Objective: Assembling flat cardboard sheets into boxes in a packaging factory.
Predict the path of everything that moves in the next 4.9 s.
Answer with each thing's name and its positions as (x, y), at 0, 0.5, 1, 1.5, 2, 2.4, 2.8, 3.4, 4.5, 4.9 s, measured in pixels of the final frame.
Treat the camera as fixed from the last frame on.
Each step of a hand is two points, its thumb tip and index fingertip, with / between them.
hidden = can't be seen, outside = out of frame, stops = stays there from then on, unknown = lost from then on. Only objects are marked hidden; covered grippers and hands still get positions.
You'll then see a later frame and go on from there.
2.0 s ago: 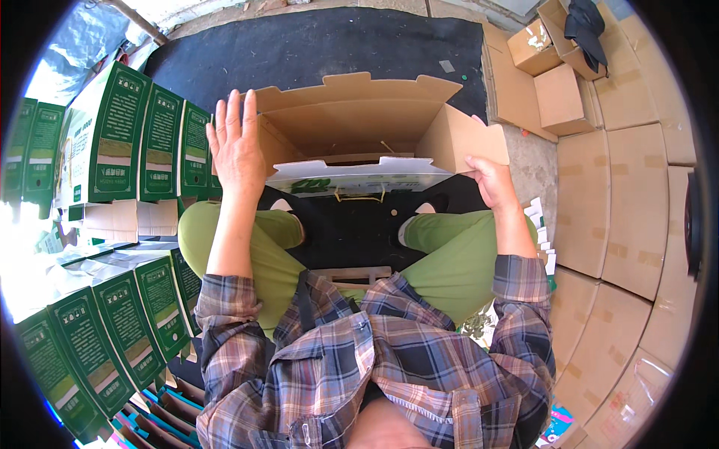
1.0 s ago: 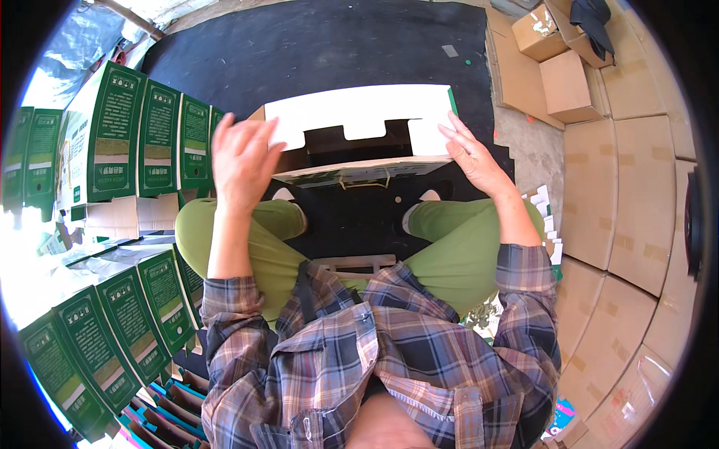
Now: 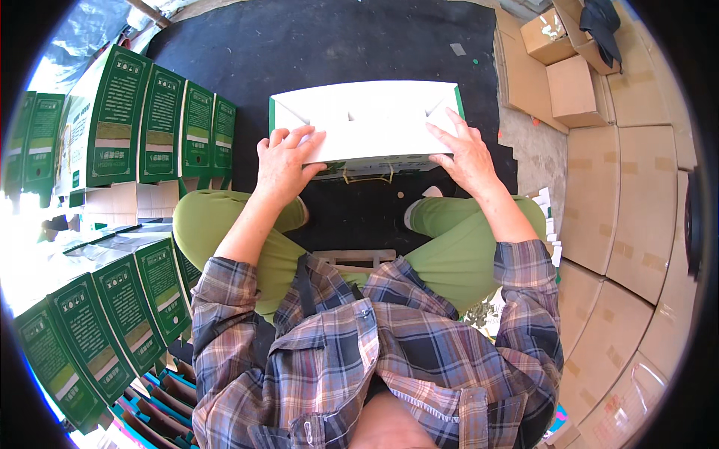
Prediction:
green and white cardboard gift box: (365, 127) (366, 131) (372, 159) (378, 111) (364, 125) (369, 145) (368, 144) (367, 146) (370, 144) (370, 138)
left hand: (319, 160)/(323, 131) (321, 169)/(323, 144) (259, 128)/(259, 121) (246, 127)/(265, 125) (273, 149)/(279, 150) (279, 143)/(279, 141) (293, 155)/(283, 138) (300, 158)/(292, 136) (329, 183)/(326, 135) (345, 176)/(332, 135)
right hand: (437, 157)/(430, 122) (439, 164)/(430, 138) (462, 128)/(452, 138) (488, 115)/(473, 120) (451, 150)/(447, 142) (455, 150)/(449, 149) (452, 134)/(446, 130) (438, 155)/(440, 128) (432, 177)/(422, 131) (450, 146)/(459, 108)

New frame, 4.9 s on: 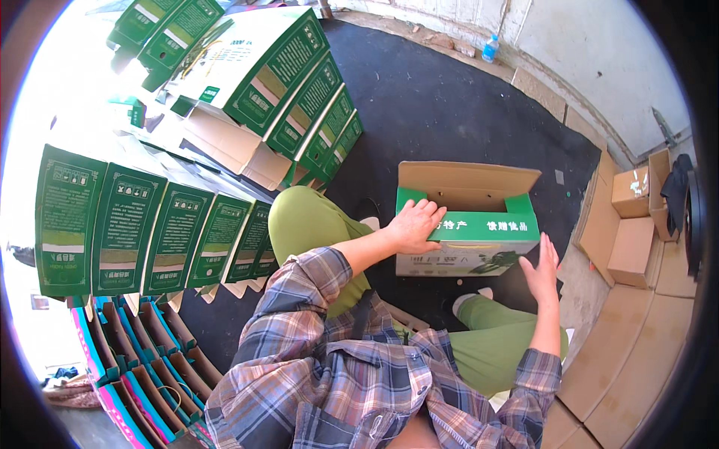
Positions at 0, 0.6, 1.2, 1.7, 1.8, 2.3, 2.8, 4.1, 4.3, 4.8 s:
green and white cardboard gift box: (465, 222) (446, 88) (223, 32) (228, 31) (222, 36) (266, 25) stops
green and white cardboard gift box: hidden hidden hidden hidden hidden hidden (509, 410) (588, 340) (577, 285) (505, 222)
left hand: (435, 244)/(442, 206) (381, 109)/(367, 89) (159, 47)/(180, 41) (162, 52)/(177, 56) (152, 56)/(165, 56) (377, 148)/(382, 128) (403, 199)/(407, 185) (403, 206)/(417, 189) (406, 202)/(427, 167) (400, 165)/(403, 158)
right hand: (523, 259)/(543, 231) (544, 252)/(555, 237) (535, 252)/(545, 236) (534, 255)/(544, 240) (533, 254)/(542, 238) (591, 273)/(593, 261) (466, 391)/(466, 389) (574, 388)/(573, 382) (595, 357)/(594, 347) (583, 254)/(568, 258)

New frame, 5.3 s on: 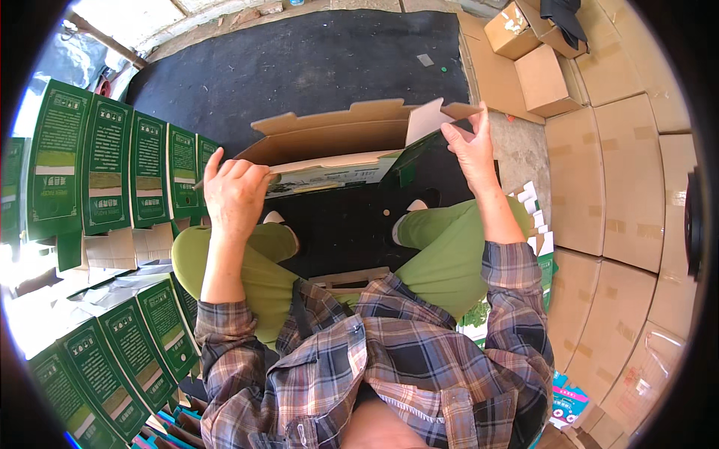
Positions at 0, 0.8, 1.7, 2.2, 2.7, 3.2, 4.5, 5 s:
green and white cardboard gift box: (348, 152) (338, 128) (344, 141) (345, 151) (336, 149) (333, 148) (337, 147) (344, 166)
left hand: (269, 170)/(264, 167) (294, 177)/(289, 172) (248, 132)/(235, 118) (271, 173)/(274, 155) (290, 214)/(292, 181) (146, 237)/(189, 196) (307, 188)/(300, 162) (237, 154)/(251, 153)
right hand: (443, 123)/(476, 104) (438, 128)/(452, 90) (442, 137)/(446, 115) (446, 142)/(446, 127) (446, 133)/(429, 114) (426, 141)/(416, 124) (407, 171)/(401, 142) (437, 135)/(429, 145)

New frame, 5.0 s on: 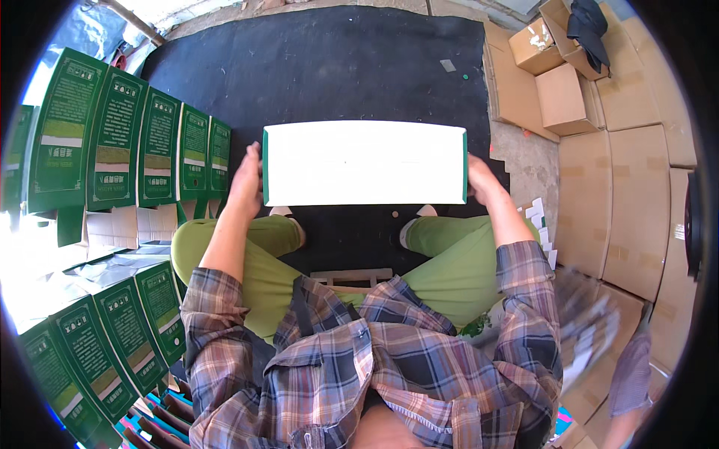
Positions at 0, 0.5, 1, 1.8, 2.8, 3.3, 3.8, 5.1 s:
green and white cardboard gift box: (364, 164) (376, 124) (362, 149) (358, 152) (364, 152) (363, 153) (364, 154) (372, 145)
left hand: (257, 139)/(270, 140) (232, 134)/(255, 125) (270, 159)/(279, 159) (281, 163)/(266, 145) (279, 163)/(268, 141) (298, 179)/(279, 138) (304, 180)/(289, 149) (329, 192)/(330, 151)
right hand: (459, 144)/(449, 153) (485, 128)/(470, 129) (447, 171)/(442, 167) (424, 124)/(421, 97) (455, 168)/(460, 143) (438, 170)/(442, 135) (437, 141)/(437, 137) (426, 187)/(419, 143)

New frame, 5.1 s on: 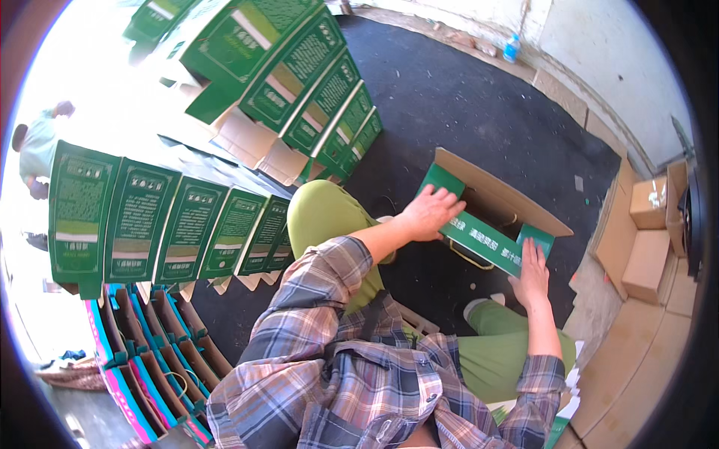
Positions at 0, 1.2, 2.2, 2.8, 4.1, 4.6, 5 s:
green and white cardboard gift box: (490, 216) outside outside stops
green and white cardboard gift box: hidden hidden (555, 433) (555, 433) (554, 443) (635, 382) (594, 226)
right hand: (513, 277)/(529, 237) (568, 241)/(575, 227) (536, 244)/(544, 228) (594, 309)/(596, 301) (537, 422)/(548, 412) unknown

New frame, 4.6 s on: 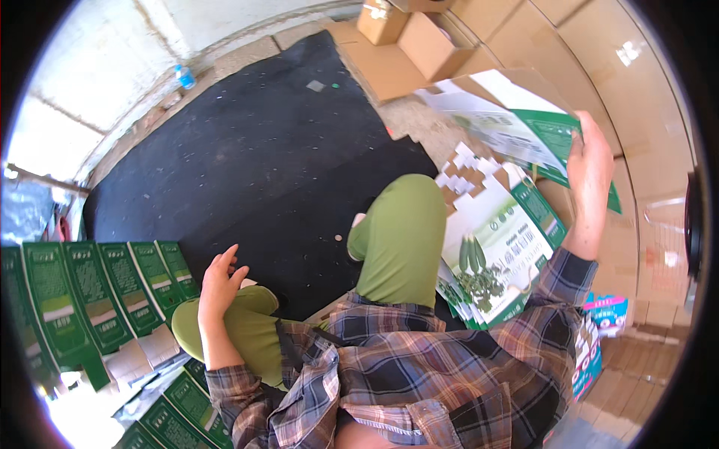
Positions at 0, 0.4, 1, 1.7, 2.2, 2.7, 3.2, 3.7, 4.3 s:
green and white cardboard gift box: (517, 129) (268, 144) (256, 192) (265, 189) (245, 193) (238, 198) (250, 200) (239, 211) (245, 206)
left hand: (246, 265)/(238, 241) (157, 235)/(153, 223) (185, 248)/(182, 233) (212, 240)/(212, 232) (171, 245)/(170, 237) (164, 246)/(144, 220) (229, 240)/(212, 217) (236, 250)/(217, 222) (232, 242)/(208, 219)
right hand: (586, 134)/(580, 115) (436, 91)/(431, 66) (371, 92)/(368, 80) (327, 133)/(366, 84) (358, 130)/(343, 94) (357, 145)/(335, 116) (363, 147)/(341, 119) (324, 174)/(320, 155) (318, 156)/(317, 146)

